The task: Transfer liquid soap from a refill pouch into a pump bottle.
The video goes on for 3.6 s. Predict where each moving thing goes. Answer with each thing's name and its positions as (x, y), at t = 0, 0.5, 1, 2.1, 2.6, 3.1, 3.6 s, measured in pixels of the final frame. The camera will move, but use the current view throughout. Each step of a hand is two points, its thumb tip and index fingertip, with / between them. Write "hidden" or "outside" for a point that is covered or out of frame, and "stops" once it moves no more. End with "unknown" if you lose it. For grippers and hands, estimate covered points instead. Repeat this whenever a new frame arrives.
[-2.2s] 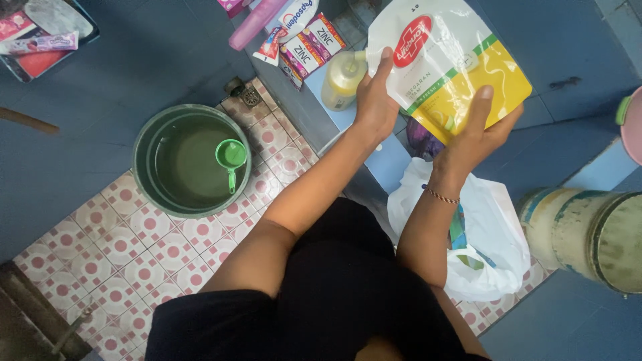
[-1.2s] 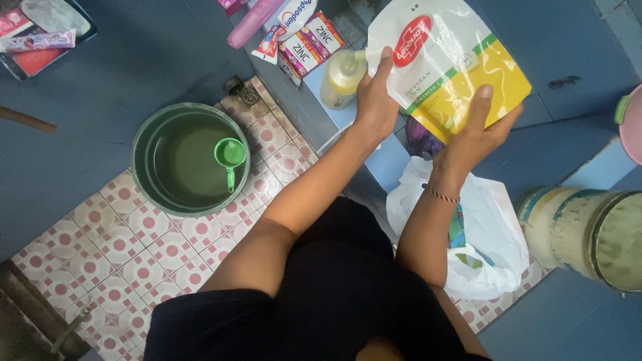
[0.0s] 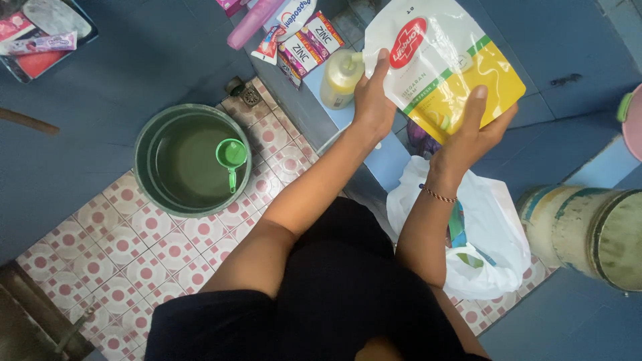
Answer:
white and yellow Lifebuoy refill pouch: (443, 62) (443, 63) (443, 63) (440, 66) (424, 81) (418, 91) (420, 76)
left hand: (383, 54)/(390, 45) (382, 55)/(389, 45) (383, 54)/(390, 45) (382, 56)/(387, 48) (379, 66)/(384, 59) (391, 74)/(400, 68) (399, 58)/(408, 55)
right hand: (485, 90)/(497, 82) (485, 91)/(495, 84) (485, 90)/(495, 83) (482, 93)/(489, 85) (466, 102)/(464, 92) (450, 116)/(439, 104) (439, 118)/(424, 102)

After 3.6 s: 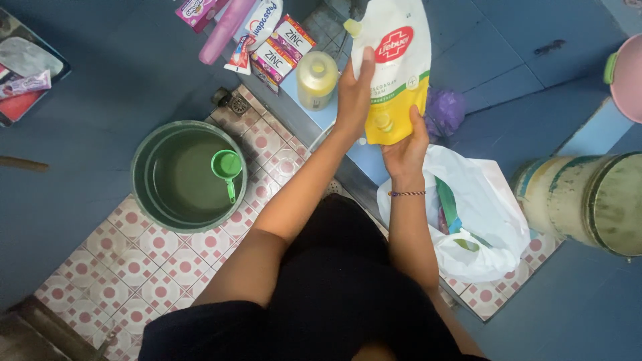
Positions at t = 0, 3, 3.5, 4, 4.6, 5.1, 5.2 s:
white and yellow Lifebuoy refill pouch: (393, 68) (408, 61) (420, 73) (417, 40) (413, 45) (402, 41) (402, 40)
left hand: (368, 54)/(378, 48) (371, 48)/(388, 40) (375, 57)/(397, 51) (364, 13)/(400, 11) (368, 23)/(386, 20) (368, 15)/(378, 10) (373, 14)/(380, 10)

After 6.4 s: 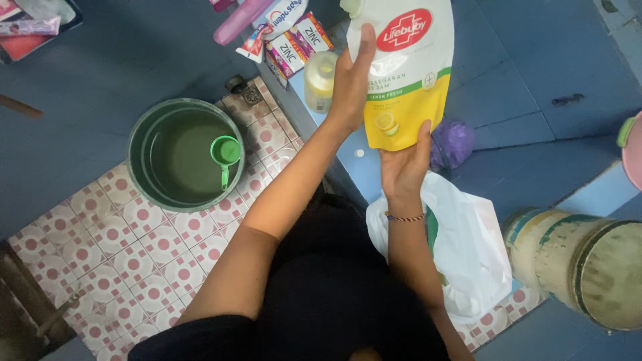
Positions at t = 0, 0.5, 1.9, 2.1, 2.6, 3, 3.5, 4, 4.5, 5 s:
left hand: (364, 32)/(386, 31) (363, 41)/(384, 40) (342, 47)/(370, 31) (333, 54)/(362, 40) (331, 59)/(358, 49) (329, 56)/(356, 44) (330, 54)/(362, 40) (331, 54)/(367, 41) (328, 53)/(366, 39) (328, 54)/(360, 39)
right hand: (424, 124)/(416, 100) (420, 130)/(415, 114) (458, 73)/(469, 57) (439, 91)/(461, 76) (431, 102)/(453, 91) (430, 100)/(463, 87) (433, 96)/(467, 82) (429, 96)/(467, 84) (424, 98)/(468, 82) (422, 97)/(468, 82)

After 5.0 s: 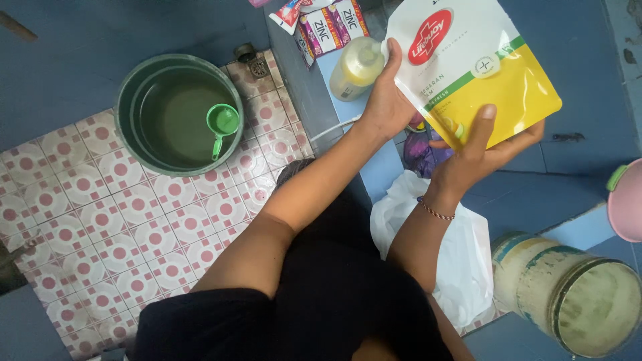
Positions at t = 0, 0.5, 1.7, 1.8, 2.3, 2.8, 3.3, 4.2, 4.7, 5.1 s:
white and yellow Lifebuoy refill pouch: (471, 68) (471, 68) (479, 53) (479, 53) (474, 58) stops
right hand: (495, 107)/(537, 102) (492, 108)/(536, 104) (518, 85)/(557, 72) (523, 85)/(557, 72) (517, 92)/(545, 81) (513, 95)/(543, 85) (511, 95)/(541, 87) stops

